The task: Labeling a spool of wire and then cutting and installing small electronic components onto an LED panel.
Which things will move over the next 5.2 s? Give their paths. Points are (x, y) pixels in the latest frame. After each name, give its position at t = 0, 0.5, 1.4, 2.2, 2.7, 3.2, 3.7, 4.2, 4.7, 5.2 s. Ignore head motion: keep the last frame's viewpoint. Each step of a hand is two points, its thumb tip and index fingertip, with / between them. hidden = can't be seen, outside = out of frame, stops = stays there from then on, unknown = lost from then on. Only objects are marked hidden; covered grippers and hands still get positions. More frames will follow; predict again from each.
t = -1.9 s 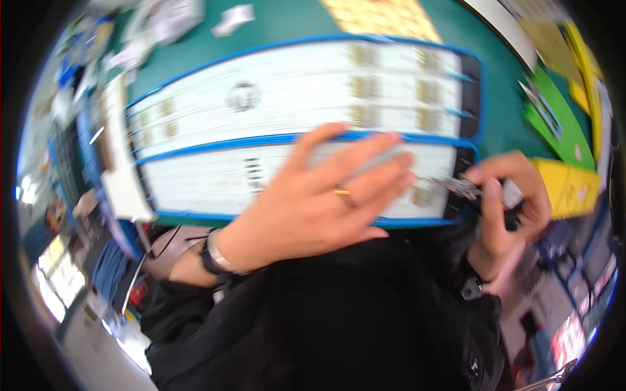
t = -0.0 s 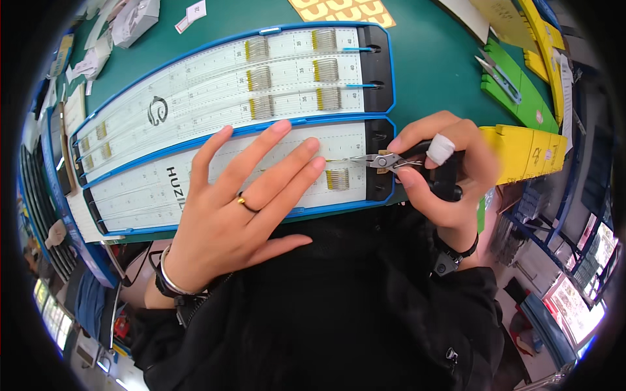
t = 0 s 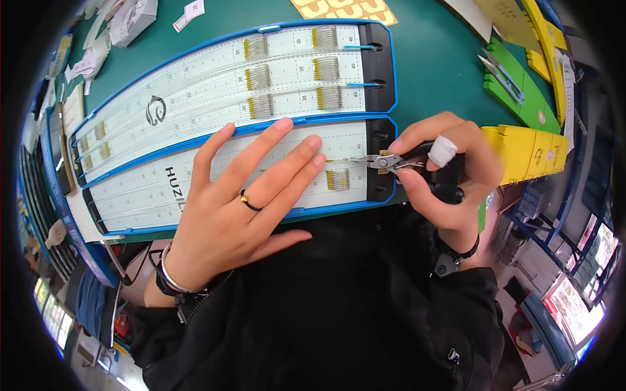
black-handled needle-nose pliers: (407, 162) (406, 167) (454, 206) hidden hidden hidden (545, 278) hidden (448, 270) (266, 260)
fishing line rig with hooks: hidden hidden hidden hidden hidden hidden (536, 249) (545, 343) (204, 270) (157, 257)
left hand: (295, 227)/(307, 163) (282, 192)/(306, 169) (218, 209)/(220, 164) (127, 138)/(129, 128) (139, 135)/(143, 134) (123, 255)/(122, 254) (108, 325)/(81, 235) (495, 368)/(451, 356) (87, 231)/(95, 225) (89, 207)/(86, 205)
right hand: (394, 173)/(429, 156) (391, 176)/(427, 167) (473, 210)/(479, 185) (493, 173)/(502, 166) (487, 169)/(494, 166) (493, 176)/(504, 167) (545, 252)/(549, 254) unknown

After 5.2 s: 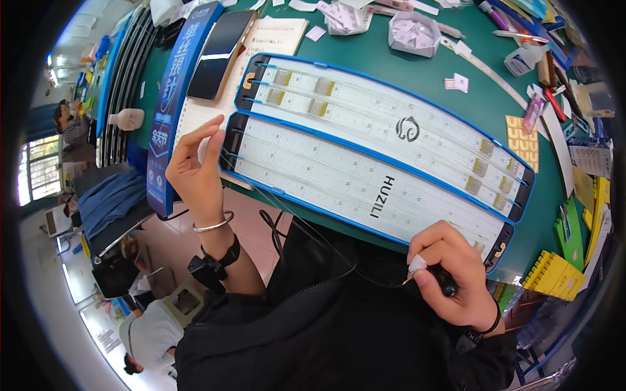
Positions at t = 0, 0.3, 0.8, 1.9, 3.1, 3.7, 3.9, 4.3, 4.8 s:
black-handled needle-nose pliers: (443, 279) (437, 275) (438, 276) (508, 254) (497, 237) (490, 243) stops
fishing line rig with hooks: (313, 235) (311, 231) (315, 222) (463, 216) (464, 212) (452, 223) (451, 224) (454, 224) (449, 223)
left hand: (217, 130)/(213, 125) (225, 133)/(217, 126) (223, 130)/(204, 122) (421, 194)/(431, 166) (440, 210)/(444, 176) (403, 264)/(425, 224) (404, 265)/(424, 225) unknown
right hand: (413, 274)/(419, 266) (406, 272)/(413, 263) (407, 272)/(414, 262) (495, 230)/(509, 225) (477, 257)/(511, 241) (488, 245)/(506, 248) (487, 248)/(506, 251) stops

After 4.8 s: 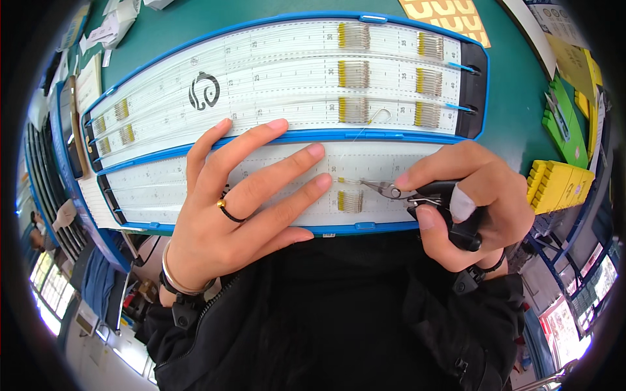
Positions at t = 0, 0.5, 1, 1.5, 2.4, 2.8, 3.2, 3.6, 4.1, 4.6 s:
black-handled needle-nose pliers: (425, 197) (426, 193) (488, 193) (491, 197) (484, 194) (484, 195) (479, 194) (479, 191) (477, 195) (474, 196)
fishing line rig with hooks: (345, 181) (345, 177) (324, 133) (362, 152) (398, 172) (398, 173) (406, 172) (403, 178) (404, 183) (399, 181)
left hand: (302, 242)/(310, 183) (305, 236)/(311, 187) (304, 151)/(309, 140) (348, 165)/(356, 154) (372, 180)/(389, 169) (371, 181)/(388, 170) (364, 221)/(403, 176) (369, 260)/(369, 179) (369, 261)/(364, 186) (371, 253)/(360, 180)
right hand: (420, 206)/(458, 208) (425, 200)/(459, 206) (487, 196)/(519, 195) (492, 198)/(520, 196) (480, 197)/(510, 189) (475, 199)/(507, 194) (474, 196)/(509, 196) (474, 200)/(505, 199) (477, 201)/(507, 202) (471, 202)/(501, 203)

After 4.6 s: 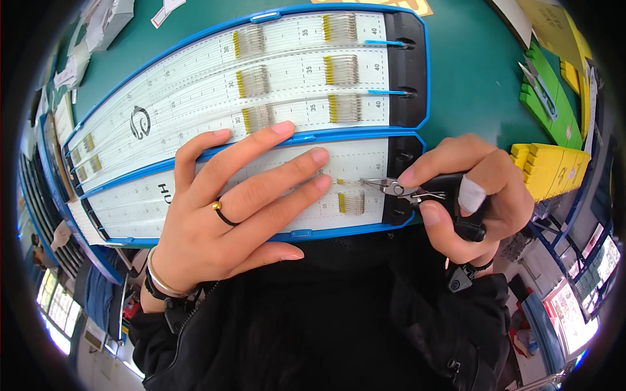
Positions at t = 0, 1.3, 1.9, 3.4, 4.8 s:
black-handled needle-nose pliers: (428, 194) (478, 170) (539, 260) (557, 297) hidden
fishing line rig with hooks: (346, 182) (301, 166) hidden hidden hidden
fishing line rig with hooks: hidden hidden hidden (550, 263) (554, 318)
left hand: (310, 261)/(300, 184) (218, 234)/(206, 177) (212, 243)/(203, 181) (236, 384)/(188, 157) (517, 249)/(519, 241)
right hand: (427, 201)/(462, 201) (492, 170)/(514, 170) (556, 263)/(574, 249) (555, 275)/(561, 274) unknown

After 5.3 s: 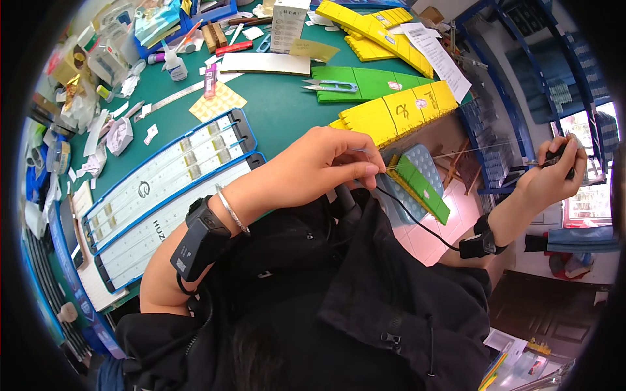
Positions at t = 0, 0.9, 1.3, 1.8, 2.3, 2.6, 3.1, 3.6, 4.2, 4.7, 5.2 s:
black-handled needle-nose pliers: (554, 160) (539, 172) (526, 167) (527, 166) (522, 167) (527, 167) (523, 170) (533, 175) (540, 179) (532, 173) (535, 172)
fishing line rig with hooks: (455, 153) (447, 134) (450, 156) (444, 143) (442, 143) (443, 157) (439, 160) (440, 143) (446, 158) (447, 162) (448, 153)
left hand: (374, 178)/(373, 173) (357, 124)/(352, 136) (386, 154)/(382, 141) (361, 143)/(358, 143) (339, 108)/(340, 122) (360, 173)/(362, 158) (357, 145)/(352, 149) (316, 111)/(320, 124) (349, 179)/(341, 181) (338, 173)/(309, 184) (361, 173)/(357, 151)
right hand: (571, 139)/(566, 136) (558, 153)/(552, 150) (545, 145)/(539, 141) (545, 148)/(539, 144) (540, 143)/(533, 139) (545, 145)/(539, 142) (541, 147)/(535, 143) (551, 159)/(546, 156) (554, 159)/(549, 156) (550, 148)/(545, 143) (554, 152)/(548, 143)

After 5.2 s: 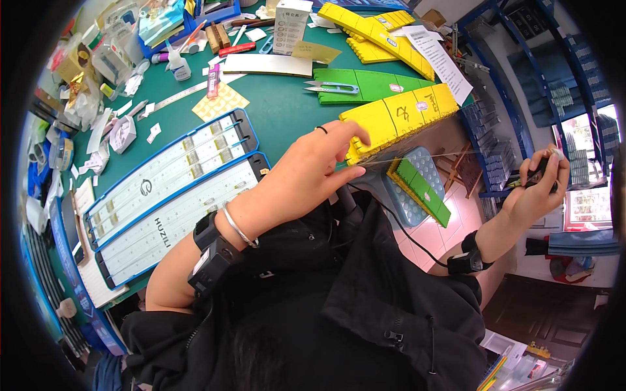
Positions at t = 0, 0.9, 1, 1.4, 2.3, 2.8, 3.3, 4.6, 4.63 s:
black-handled needle-nose pliers: (535, 175) (525, 163) (524, 162) (516, 163) (427, 175) (406, 173) (416, 176) (423, 185) (426, 184)
fishing line rig with hooks: (448, 154) (445, 153) (445, 153) (445, 159) (388, 173) (370, 164) (377, 176) (382, 189) (385, 188)
left hand: (362, 174)/(357, 151) (363, 175)/(362, 175) (363, 175)/(360, 175) (370, 170)/(365, 174) (368, 159)/(364, 129) (364, 165)/(359, 123) (362, 165)/(365, 154) (374, 174)/(370, 173) (373, 175)/(369, 174)
right hand: (555, 155)/(549, 146) (535, 142)/(531, 142) (533, 139)/(530, 139) (524, 138)/(518, 135) (405, 168)/(406, 161) (376, 166)/(376, 161) (387, 171)/(386, 168) (395, 183)/(397, 177) (399, 181)/(401, 176)

